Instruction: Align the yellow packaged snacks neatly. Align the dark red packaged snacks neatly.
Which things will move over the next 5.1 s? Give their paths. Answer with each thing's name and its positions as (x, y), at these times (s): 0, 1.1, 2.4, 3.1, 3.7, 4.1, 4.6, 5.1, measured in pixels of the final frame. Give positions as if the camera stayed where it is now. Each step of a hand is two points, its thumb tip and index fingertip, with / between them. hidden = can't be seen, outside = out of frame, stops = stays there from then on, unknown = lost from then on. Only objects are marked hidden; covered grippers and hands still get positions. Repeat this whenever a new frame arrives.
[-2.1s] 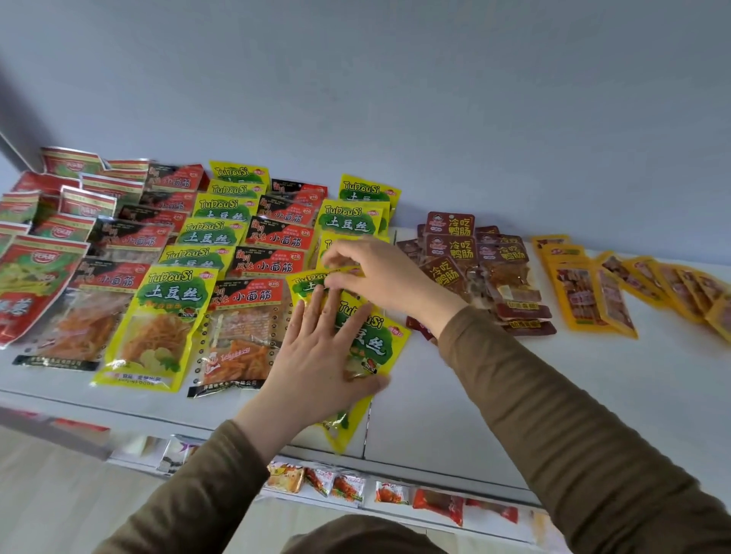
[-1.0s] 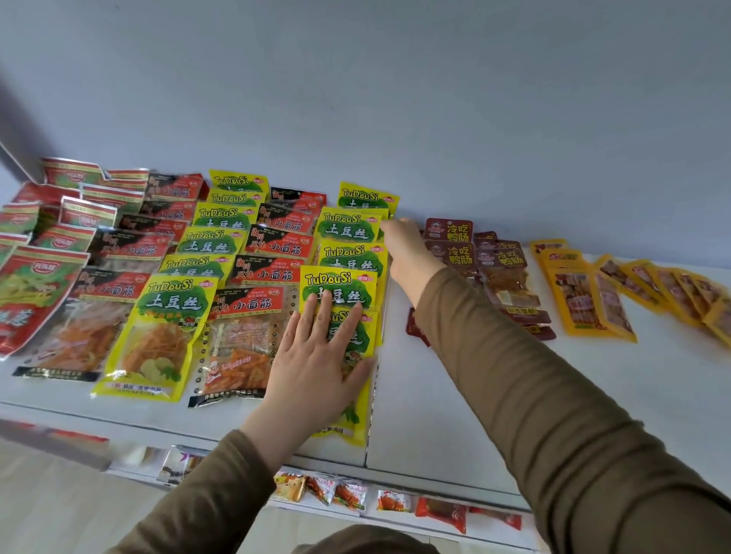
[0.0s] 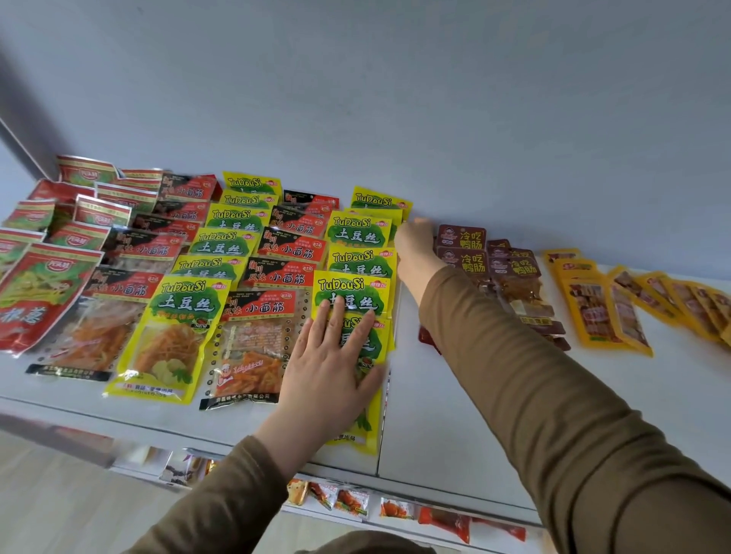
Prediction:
dark red snack packet: hidden hidden (466, 316) (444, 322) (440, 373) (433, 392) (426, 390) (424, 389)
dark red snack packet: (464, 262) (464, 262) (464, 262) (464, 262) (451, 267) (465, 303) stops
dark red snack packet: (461, 238) (461, 238) (461, 238) (461, 238) (453, 237) (445, 275) (454, 274) (454, 274)
dark red snack packet: hidden hidden hidden hidden hidden (440, 246) (427, 241) (440, 229)
dark red snack packet: (521, 287) (521, 287) (579, 301) (623, 299) (629, 284) stops
left hand: (386, 358)/(371, 303) (381, 355)/(368, 308) (480, 346)/(467, 307) (485, 343)/(475, 309) (484, 349)/(472, 302) (494, 374)/(467, 319) (492, 374)/(464, 324) (497, 372)/(470, 318)
right hand: (404, 232)/(397, 221) (391, 209)/(397, 193) (518, 332)/(499, 321) (504, 260)/(498, 254) (464, 245)/(465, 245) (458, 259)/(467, 292) (430, 238)/(448, 243) (442, 247)/(444, 247)

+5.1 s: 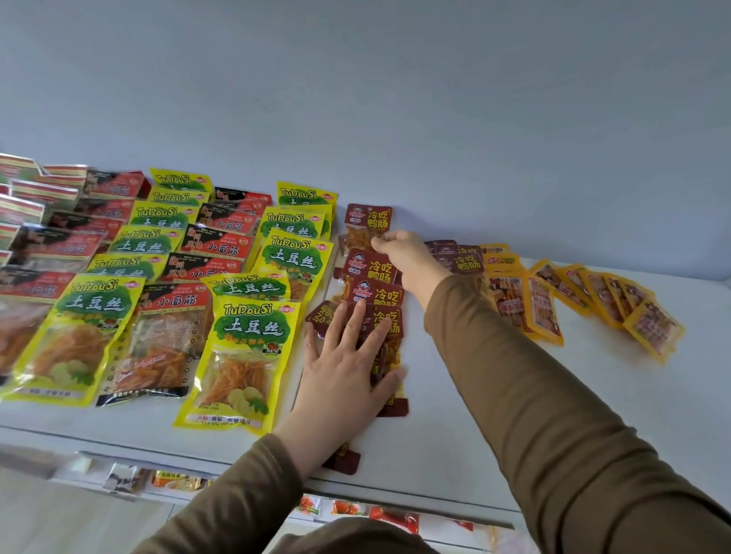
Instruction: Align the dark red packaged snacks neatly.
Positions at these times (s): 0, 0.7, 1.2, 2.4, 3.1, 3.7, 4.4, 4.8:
dark red snack packet: (375, 296) (376, 297) (376, 297) (395, 303) stops
dark red snack packet: (368, 225) (359, 229) (380, 228) (368, 274) (377, 278) stops
dark red snack packet: hidden hidden hidden (355, 248) (355, 248) (346, 246) (367, 243) (370, 253)
left hand: (405, 363)/(387, 312) (404, 364)/(387, 312) (404, 364)/(386, 314) (382, 354)/(364, 309) (358, 309)/(354, 279) (340, 233)/(354, 232) (369, 235)/(379, 209) (368, 236)/(382, 214)
right hand: (372, 242)/(375, 243) (362, 208)/(370, 234) (374, 239)/(387, 219) (402, 272)/(398, 253) (405, 250)/(395, 246) (405, 256)/(395, 244) (398, 238)/(396, 228) (396, 236)/(397, 225)

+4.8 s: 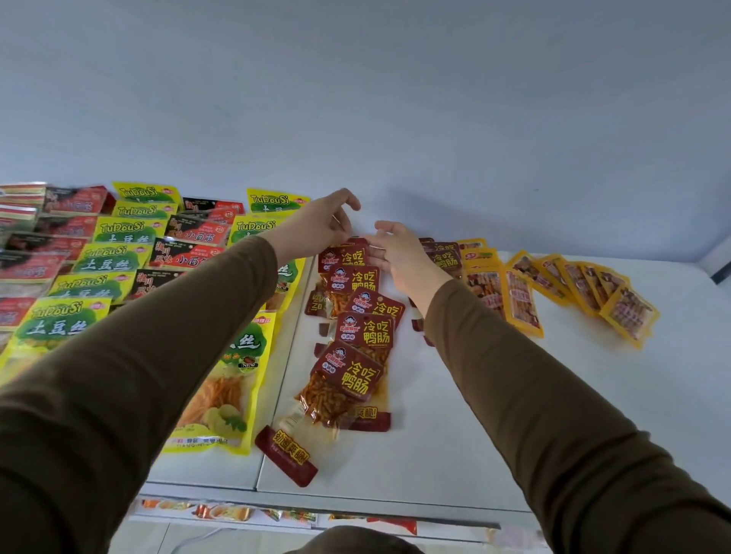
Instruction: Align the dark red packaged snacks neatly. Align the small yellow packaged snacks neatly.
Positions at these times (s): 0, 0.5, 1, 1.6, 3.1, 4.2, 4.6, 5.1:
dark red snack packet: (323, 406) (317, 408) (322, 421) (324, 420) (319, 407) (312, 409) (307, 405) (301, 410)
dark red snack packet: (365, 343) (365, 360) (348, 359) (337, 334) (332, 336) (327, 336) (324, 338) (317, 335)
dark red snack packet: (377, 306) (379, 310) (362, 310) (334, 287) (332, 307) (325, 309) stops
left hand: (343, 239)/(356, 216) (394, 380)/(403, 338) (384, 378)/(376, 335) (384, 366)/(368, 327) (327, 443)/(349, 400) (356, 408)/(356, 355) (357, 395)/(355, 346) (380, 393)/(374, 336)
right hand: (372, 237)/(373, 226) (357, 253)/(372, 233) (360, 255)/(363, 235) (359, 258)/(361, 239) (359, 332)/(359, 330) (350, 287)/(361, 268) (359, 238)/(365, 235) (370, 244)/(367, 228)

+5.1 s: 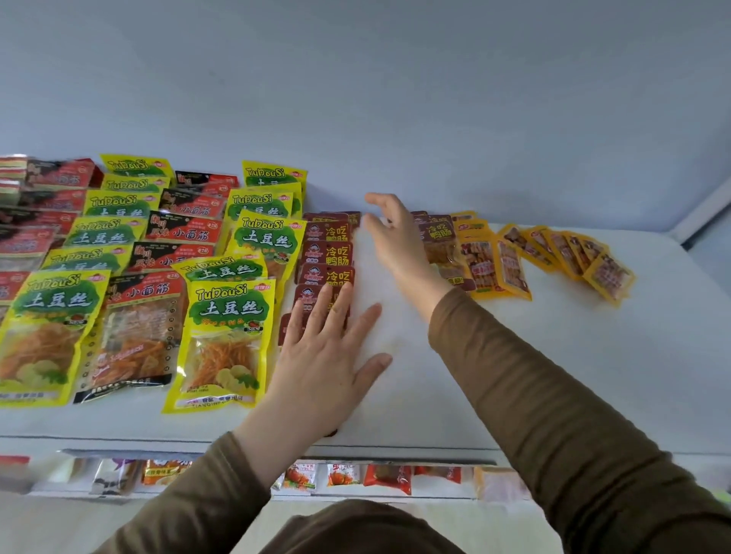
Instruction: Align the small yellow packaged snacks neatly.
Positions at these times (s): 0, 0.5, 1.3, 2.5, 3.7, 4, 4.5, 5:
dark red snack packet: (443, 248) (447, 254) (451, 279) (443, 324) (409, 322) (404, 318) (403, 324) (413, 336)
dark red snack packet: hidden hidden (426, 235) (393, 232) (389, 247) (390, 254) (399, 259) (401, 260)
left hand: (386, 350)/(377, 300) (472, 271)/(455, 236) (470, 282)/(454, 246) (476, 312)/(450, 268) (442, 309)/(425, 263) (439, 307)/(426, 264) (427, 322)/(402, 276) (418, 345)/(406, 289)
right hand: (370, 213)/(366, 198) (477, 225)/(460, 211) (452, 222)/(446, 206) (394, 228)/(410, 228) (410, 232)/(412, 219) (411, 240)/(410, 220) (430, 231)/(427, 218) (418, 250)/(423, 229)

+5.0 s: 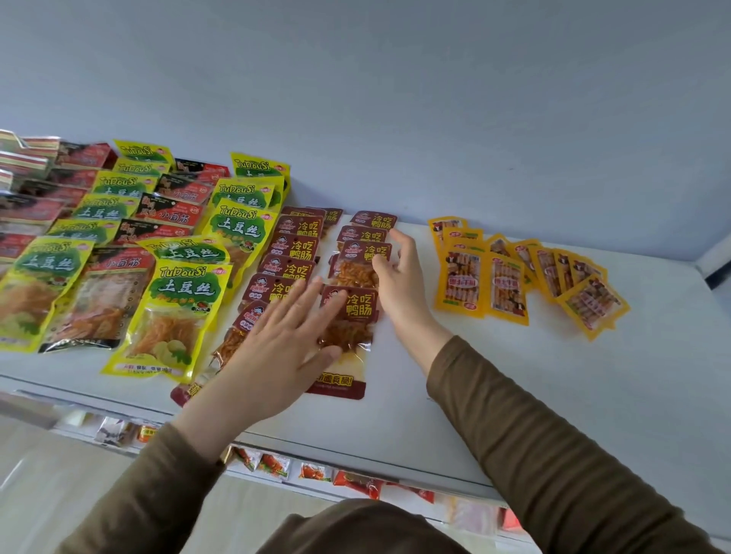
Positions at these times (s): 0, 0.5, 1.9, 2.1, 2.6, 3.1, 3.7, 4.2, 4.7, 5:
dark red snack packet: (345, 337) (342, 336) (330, 359) (331, 358) (327, 354) (348, 353) stops
dark red snack packet: (362, 260) (357, 259) (354, 262) (354, 262) (344, 262) (354, 263) stops
dark red snack packet: (373, 220) (373, 220) (373, 220) (370, 221) (357, 220) (364, 221) stops
small yellow snack packet: hidden hidden hidden hidden hidden (497, 286) (483, 328) (476, 349) (471, 350) (454, 356)
small yellow snack packet: (461, 279) (461, 279) (461, 279) (461, 279) (461, 279) (469, 280) (440, 314) (452, 330) (449, 328) (463, 316)
small yellow snack packet: (448, 226) (448, 226) (448, 226) (448, 226) (448, 226) (448, 229) (455, 249) stops
left hand: (340, 346)/(341, 289) (287, 320)/(262, 275) (370, 380)/(368, 331) (373, 370)/(374, 325) (369, 367)/(372, 323) (478, 264)/(481, 232) (457, 286)/(456, 262) (462, 307)/(443, 267) (430, 249)/(414, 230) (481, 342)/(457, 292)
right hand: (378, 251)/(390, 231) (375, 256)/(391, 229) (394, 252)/(398, 233) (372, 230)/(380, 213) (354, 233)/(360, 218) (500, 278)/(489, 265) (460, 337)/(475, 298) (471, 343)/(488, 295) (475, 313)/(471, 284) (482, 282)/(474, 260)

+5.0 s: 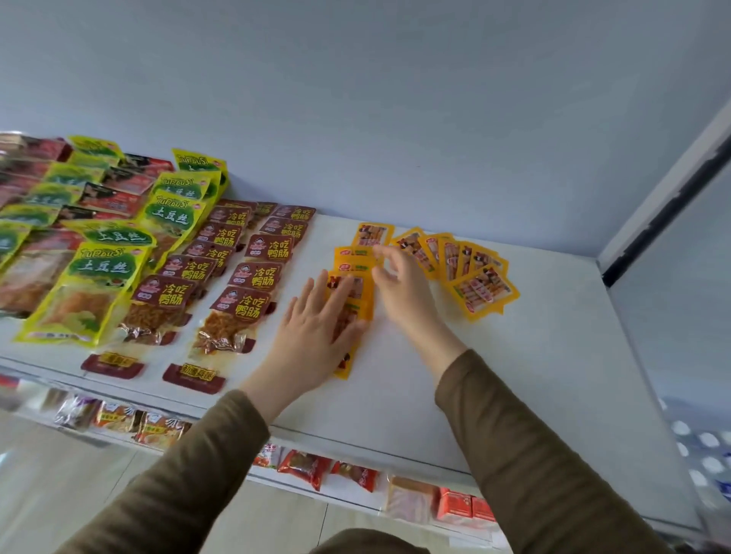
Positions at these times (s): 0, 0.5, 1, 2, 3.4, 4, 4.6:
small yellow snack packet: (340, 331) (345, 334) (315, 312) (303, 350) (290, 352) stops
small yellow snack packet: (347, 294) (349, 291) (325, 277) (322, 289) (309, 299) (314, 298) (303, 300)
small yellow snack packet: (371, 238) (366, 236) (338, 221) stops
left hand: (362, 317)/(350, 274) (368, 314)/(370, 278) (340, 287)/(343, 249) (336, 306)/(338, 269) (299, 268)/(289, 230) (306, 257)/(307, 223) (299, 344)/(293, 298)
right hand: (376, 266)/(375, 247) (361, 232)/(380, 223) (343, 206)/(346, 205) (355, 213)/(348, 209) (362, 254)/(365, 235) (346, 250)/(355, 222) (326, 303)/(312, 279)

